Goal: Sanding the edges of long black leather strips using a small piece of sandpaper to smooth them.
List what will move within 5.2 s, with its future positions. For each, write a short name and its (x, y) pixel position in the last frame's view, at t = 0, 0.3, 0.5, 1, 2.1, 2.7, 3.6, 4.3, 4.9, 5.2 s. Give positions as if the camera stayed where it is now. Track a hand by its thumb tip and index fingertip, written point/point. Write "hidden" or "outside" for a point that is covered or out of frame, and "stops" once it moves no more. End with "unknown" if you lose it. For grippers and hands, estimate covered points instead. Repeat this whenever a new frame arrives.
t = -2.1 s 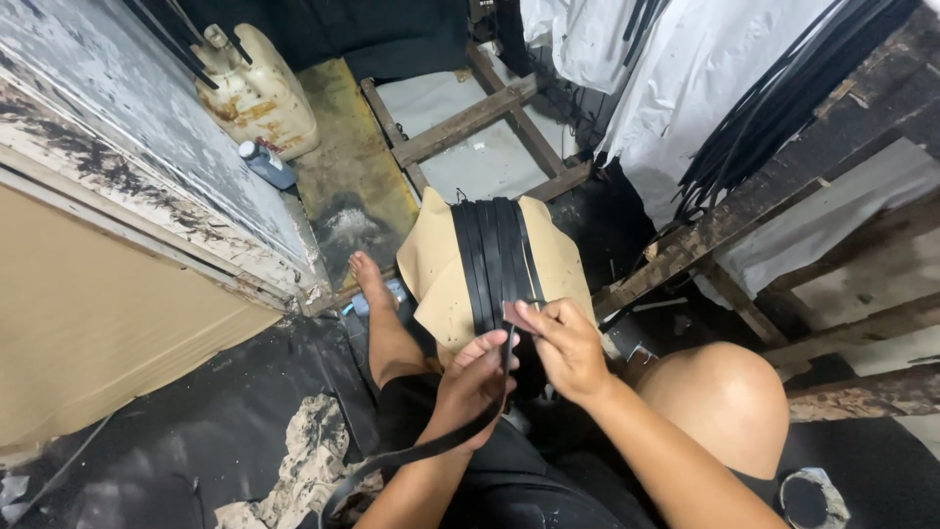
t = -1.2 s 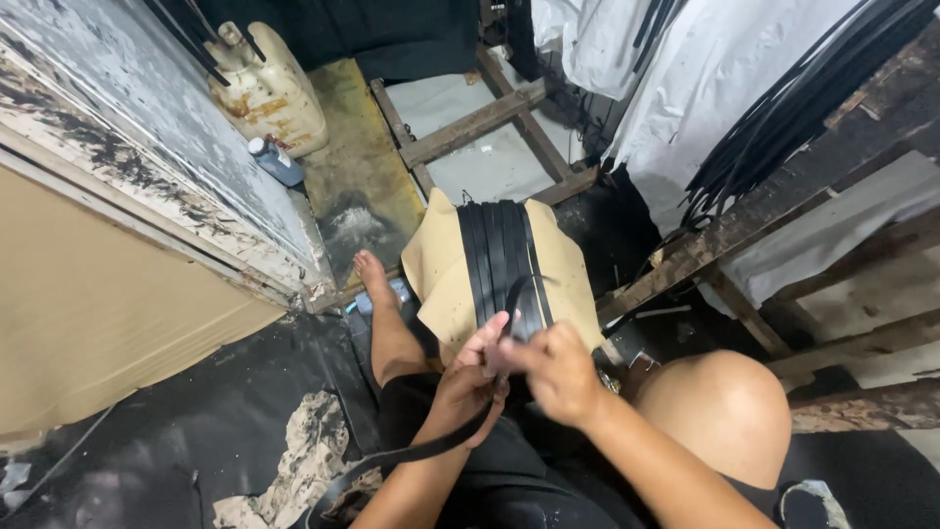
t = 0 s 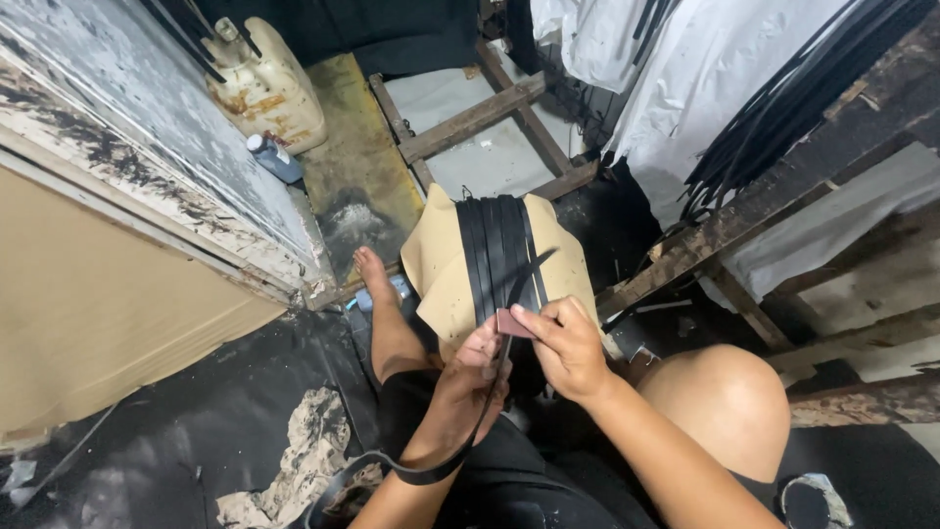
small reddish sandpaper piece: (510, 322) (521, 311) (497, 369) (494, 372) (497, 370) (502, 361) (516, 319) (516, 332) (506, 355) (503, 356)
left hand: (498, 366)/(511, 309) (501, 374)/(507, 318) (485, 360)/(505, 318) (498, 358)/(501, 310) (505, 360)/(508, 316) (496, 363)/(509, 312) (499, 361)/(507, 328) (503, 372)/(516, 315) (505, 363)/(511, 326) (503, 374)/(510, 323)
right hand: (539, 326)/(519, 309) (545, 319)/(528, 298) (505, 369)/(502, 368) (529, 371)/(499, 360) (513, 367)/(503, 358) (529, 357)/(505, 349) (543, 324)/(527, 309) (538, 334)/(530, 328) (530, 359)/(510, 345) (498, 348)/(541, 384)

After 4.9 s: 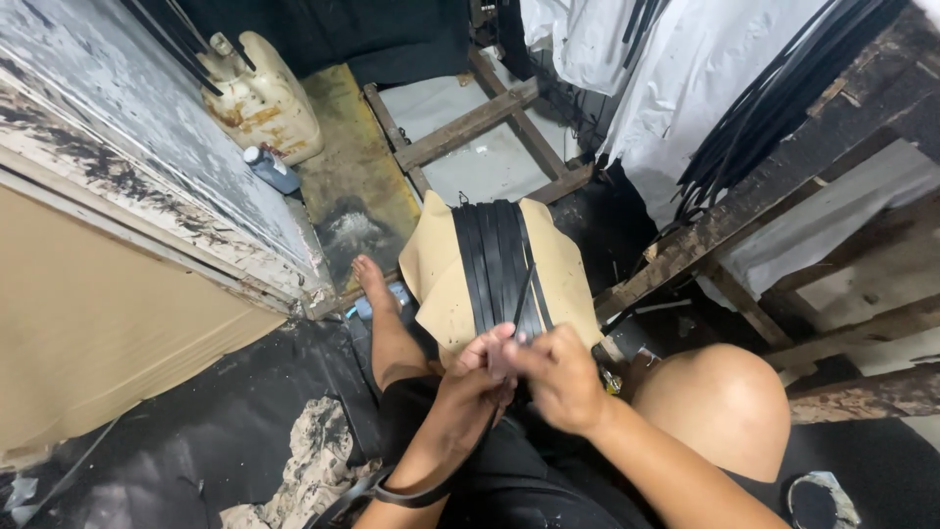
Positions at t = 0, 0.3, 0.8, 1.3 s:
small reddish sandpaper piece: (504, 360) (501, 361) (528, 317) (525, 317)
left hand: (503, 368)/(509, 331) (502, 380)/(508, 328) (500, 394)/(513, 338) (504, 375)/(509, 327)
right hand: (528, 364)/(508, 350) (495, 353)/(540, 389) (560, 321)/(540, 306) (552, 323)/(531, 304)

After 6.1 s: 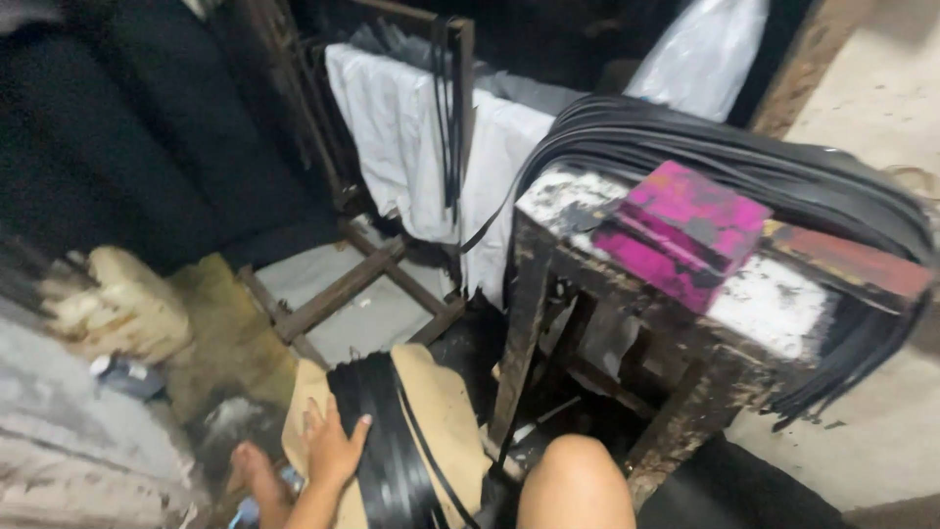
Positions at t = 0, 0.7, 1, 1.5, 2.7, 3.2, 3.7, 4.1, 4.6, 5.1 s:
small reddish sandpaper piece: hidden (448, 396) (458, 391) (439, 411) (426, 398) (400, 394) (481, 346) (432, 281) (416, 380) (393, 430)
long black leather strip: hidden hidden hidden hidden (417, 465) (421, 465) (445, 436) (408, 386) (391, 497) (348, 452)
left hand: (369, 416)/(332, 393) outside/(371, 499) outside/(372, 494) (394, 528)/(370, 492) outside outside outside outside outside (343, 527)/(338, 502)

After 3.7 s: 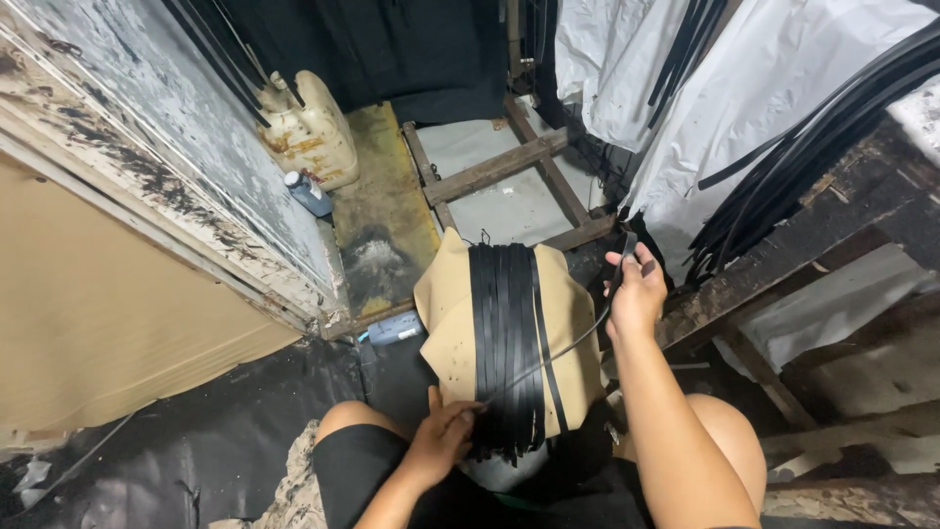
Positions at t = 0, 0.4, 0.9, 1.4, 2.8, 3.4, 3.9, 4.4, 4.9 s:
small reddish sandpaper piece: (646, 267) (623, 176) (558, 277) (534, 322) (502, 416) (501, 371) (480, 424) (495, 395) (488, 385)
long black leather strip: (576, 344) (558, 283) (508, 376) (482, 323) (506, 356) (500, 360) (488, 372) (498, 357) (499, 362)
left hand: (470, 415)/(482, 405) (461, 420)/(471, 405) (484, 453)/(488, 447) (464, 385)/(462, 361) (491, 396)/(501, 352) (493, 386)/(504, 367) (482, 408)/(491, 358) (484, 417)/(491, 365) (490, 390)/(495, 376)
right hand: (630, 258)/(637, 244) (598, 169)/(608, 149) (548, 275)/(548, 279) (540, 339)/(533, 304) (513, 412)/(514, 398) (524, 380)/(506, 363) (508, 416)/(487, 407) (510, 389)/(507, 383) (513, 394)/(493, 379)

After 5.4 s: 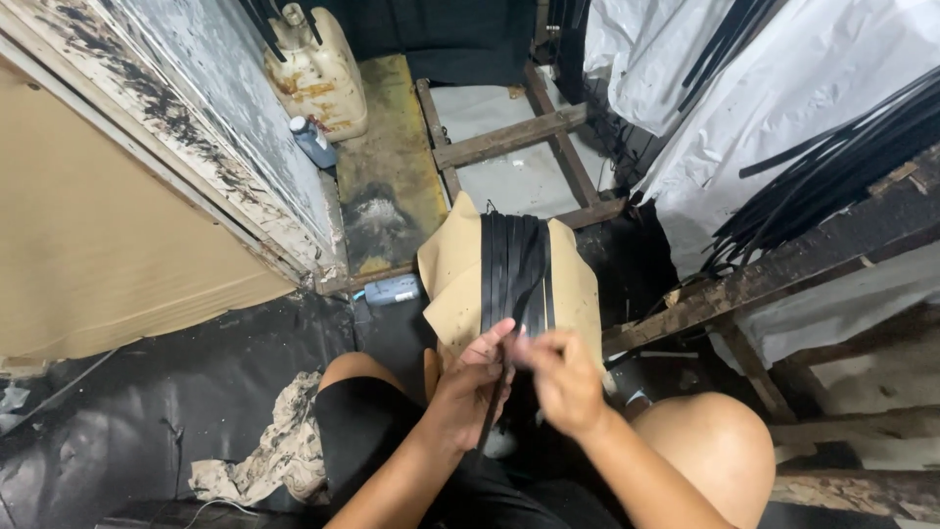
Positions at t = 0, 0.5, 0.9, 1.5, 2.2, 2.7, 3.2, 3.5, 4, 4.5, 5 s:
small reddish sandpaper piece: (517, 350) (494, 393) (524, 354) (510, 356) (507, 371) (514, 355) (517, 343) (531, 325) (510, 363) (514, 346) (509, 358)
long black leather strip: (515, 326) (510, 336) (509, 366) (502, 378) (496, 386) (499, 384) (517, 378) (509, 371) (497, 386) stops
right hand: (537, 362)/(520, 348) (521, 390)/(509, 382) (539, 367)/(523, 354) (529, 363)/(518, 348) (527, 370)/(515, 355) (531, 363)/(519, 349) (538, 354)/(525, 338) (543, 348)/(531, 329) (525, 367)/(516, 359) (535, 357)/(521, 340) (525, 362)/(516, 347)

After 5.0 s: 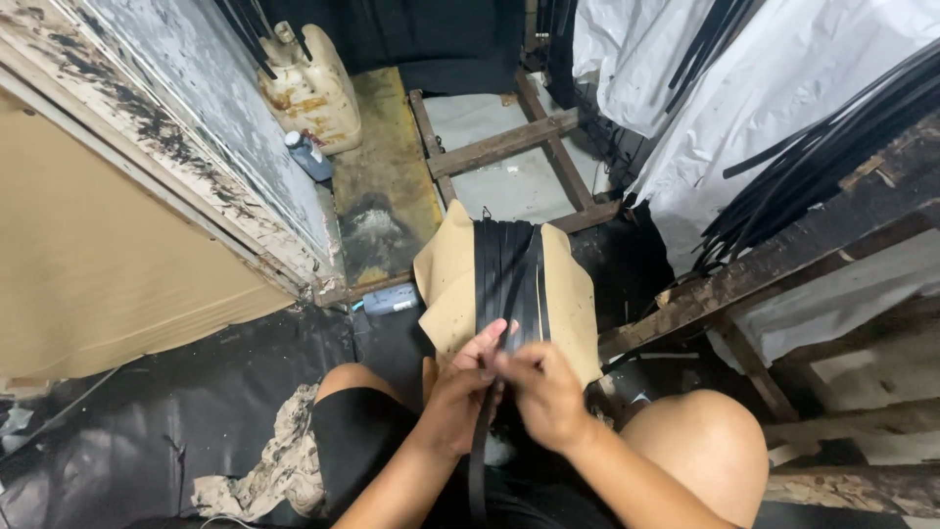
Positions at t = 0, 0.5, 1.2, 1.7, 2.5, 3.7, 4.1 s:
small reddish sandpaper piece: (499, 364) (503, 354) (502, 361) (515, 338) (520, 331) (504, 353) (494, 369)
left hand: (497, 372)/(505, 326) (495, 352)/(498, 332) (493, 376)/(506, 320) (496, 376)/(510, 326) (494, 374)/(506, 333) stops
right hand: (516, 368)/(505, 353) (518, 364)/(507, 349) (517, 363)/(511, 352) (527, 355)/(512, 341) (527, 350)/(515, 336) (522, 360)/(509, 347) (515, 372)/(501, 355)

